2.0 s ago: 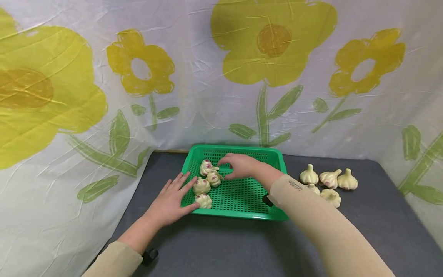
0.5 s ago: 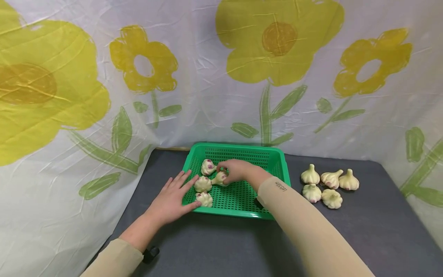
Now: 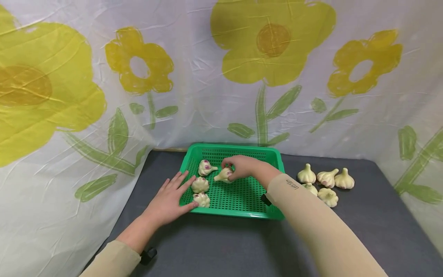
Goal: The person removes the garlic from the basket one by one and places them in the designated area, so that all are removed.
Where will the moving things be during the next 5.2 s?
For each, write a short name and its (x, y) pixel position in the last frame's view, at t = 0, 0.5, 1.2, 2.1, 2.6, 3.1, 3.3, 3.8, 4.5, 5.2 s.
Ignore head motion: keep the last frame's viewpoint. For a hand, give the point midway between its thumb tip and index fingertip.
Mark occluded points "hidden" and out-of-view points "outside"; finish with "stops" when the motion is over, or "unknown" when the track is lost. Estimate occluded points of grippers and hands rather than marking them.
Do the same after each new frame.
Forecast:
white garlic bulb: (225, 175) (230, 168) (247, 159) (284, 163) (315, 169) (339, 181) (346, 185) (350, 194) stops
right hand: (220, 174) (225, 166) (242, 158) (279, 162) (309, 169) (334, 179) (341, 184) (345, 193) stops

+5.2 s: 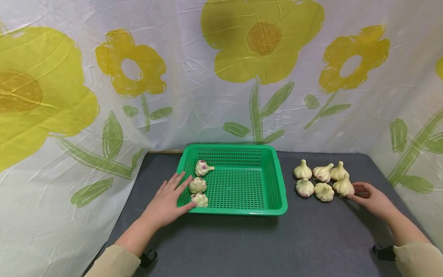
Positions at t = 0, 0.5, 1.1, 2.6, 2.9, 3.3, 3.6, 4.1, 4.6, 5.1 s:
right hand: (341, 189) (343, 189) (344, 182) (259, 161) (239, 165) (220, 175) (209, 184) (198, 194) (194, 200) (196, 198)

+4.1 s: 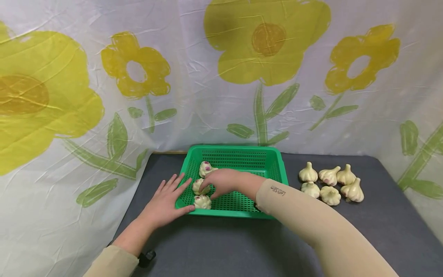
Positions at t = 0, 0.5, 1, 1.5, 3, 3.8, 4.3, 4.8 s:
white garlic bulb: (203, 202) (203, 203) (207, 203) (217, 201) (227, 196) (232, 191) stops
right hand: (201, 196) (198, 201) (199, 200) (210, 196) (216, 192) (220, 188) stops

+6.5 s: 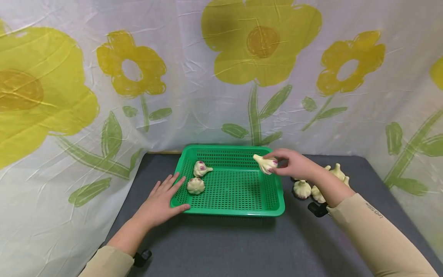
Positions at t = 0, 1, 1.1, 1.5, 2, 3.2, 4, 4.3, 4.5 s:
white garlic bulb: (267, 165) (303, 200) (303, 203) (303, 207) (305, 206) stops
right hand: (261, 165) (295, 198) (295, 201) (295, 205) (298, 205) (307, 204) (306, 189) (294, 180) (283, 175)

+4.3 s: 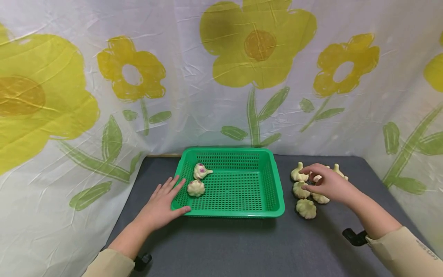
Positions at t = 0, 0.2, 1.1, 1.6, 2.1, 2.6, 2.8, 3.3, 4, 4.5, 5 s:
white garlic bulb: (196, 189) (196, 189) (196, 189) (196, 189) (196, 189) (196, 188) (196, 189) (206, 192) (222, 193) stops
right hand: (293, 180) (282, 175) (236, 166) (214, 176) (198, 183) (191, 185) (190, 187) (198, 190) (214, 189) stops

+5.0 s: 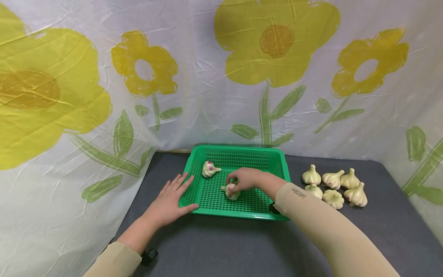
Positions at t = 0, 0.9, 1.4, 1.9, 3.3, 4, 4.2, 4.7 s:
white garlic bulb: (232, 192) (234, 179) (241, 167) (261, 159) (339, 208) (343, 215) stops
right hand: (223, 189) (227, 178) (235, 166) (256, 158) (334, 205) (336, 213) stops

